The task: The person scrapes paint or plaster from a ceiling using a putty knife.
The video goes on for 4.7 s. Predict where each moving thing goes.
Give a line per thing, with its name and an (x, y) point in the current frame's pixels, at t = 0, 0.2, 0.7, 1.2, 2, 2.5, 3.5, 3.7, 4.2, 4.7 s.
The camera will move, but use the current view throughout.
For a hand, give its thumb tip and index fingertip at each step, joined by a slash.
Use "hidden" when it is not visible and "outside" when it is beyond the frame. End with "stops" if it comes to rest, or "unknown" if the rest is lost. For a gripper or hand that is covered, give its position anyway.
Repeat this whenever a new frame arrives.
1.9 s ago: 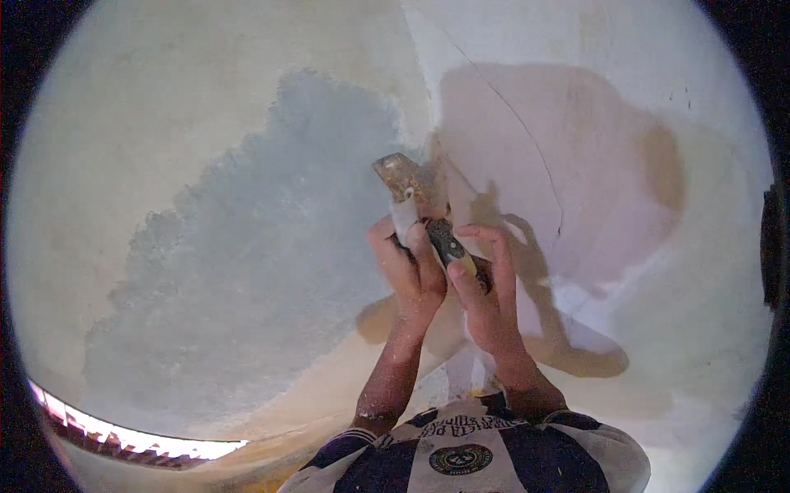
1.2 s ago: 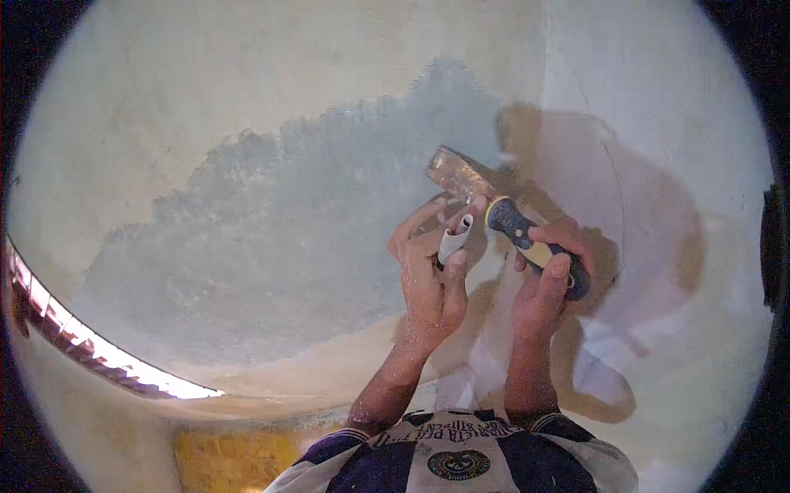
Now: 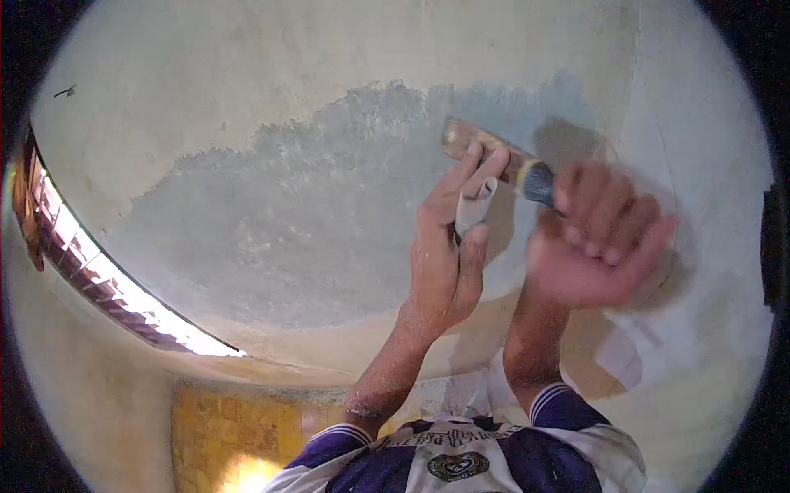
putty knife with black and yellow handle: (525, 174) (636, 161) (587, 116) (584, 108) (579, 109) (595, 111) (644, 140) (618, 117) (551, 106) (596, 119)
rolled piece of white sandpaper: (474, 207) (497, 229) (539, 176) (558, 164) (550, 171) (549, 170) (560, 172) (568, 171) (567, 174) (554, 172)
left hand: (489, 223)/(477, 185) (517, 245)/(503, 209) (555, 199)/(530, 138) (580, 185)/(543, 107) (559, 191)/(546, 128) (561, 186)/(545, 121) (557, 182)/(554, 131) (566, 181)/(568, 148) (570, 187)/(563, 137) (549, 187)/(544, 132)
right hand: (674, 238)/(616, 268) (731, 241)/(694, 263) (707, 169)/(682, 196) (692, 153)/(672, 175) (702, 148)/(671, 175) (650, 136)/(645, 155) (702, 158)/(672, 175) (710, 150)/(687, 165) (682, 145)/(661, 159) (704, 168)/(680, 182)

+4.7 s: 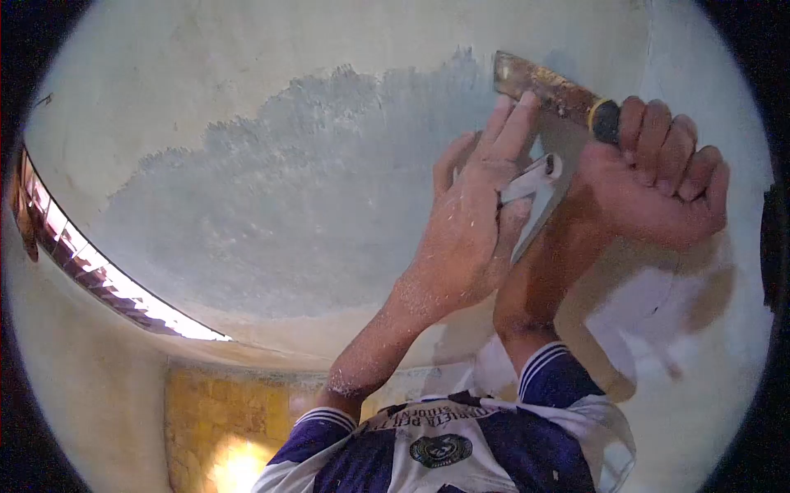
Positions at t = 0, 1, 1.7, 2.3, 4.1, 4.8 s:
putty knife with black and yellow handle: (592, 115) (515, 97) (578, 97) (541, 92) (530, 95) (576, 110)
rolled piece of white sandpaper: (531, 179) (526, 186) (511, 183) (500, 180) (471, 166) (497, 180)
left hand: (523, 197)/(521, 127) (514, 198)/(515, 134) (507, 203)/(492, 116) (496, 201)/(488, 122) (478, 195)/(459, 129) (501, 200)/(475, 102)
right hand: (723, 192)/(692, 205) (697, 177)/(667, 197) (717, 146)/(686, 165) (680, 138)/(655, 159) (673, 181)/(643, 173) (668, 156)/(634, 174)

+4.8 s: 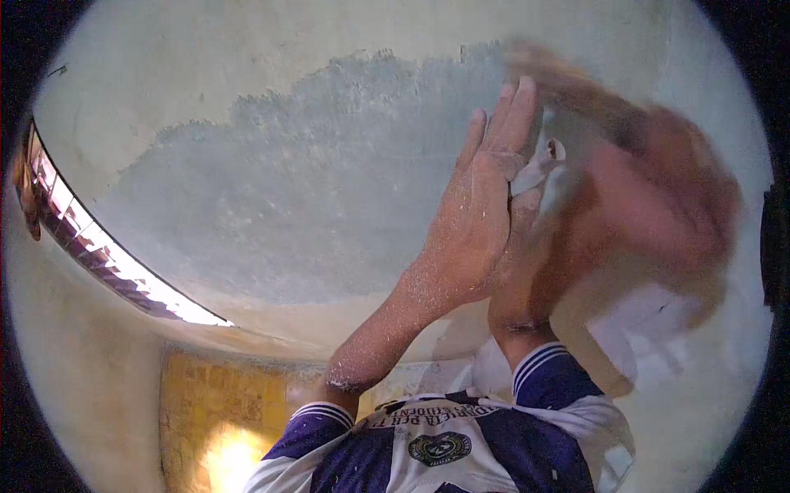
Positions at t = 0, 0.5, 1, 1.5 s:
putty knife with black and yellow handle: (611, 111) (559, 86) stops
rolled piece of white sandpaper: (536, 168) (490, 158) (521, 172) (515, 171)
left hand: (537, 188)/(521, 95) (500, 178)/(482, 112) (529, 192)/(507, 96) (520, 194)/(500, 103)
right hand: (685, 157)/(656, 170) (717, 181)/(682, 200) (709, 150)/(675, 173) (705, 137)/(677, 158)

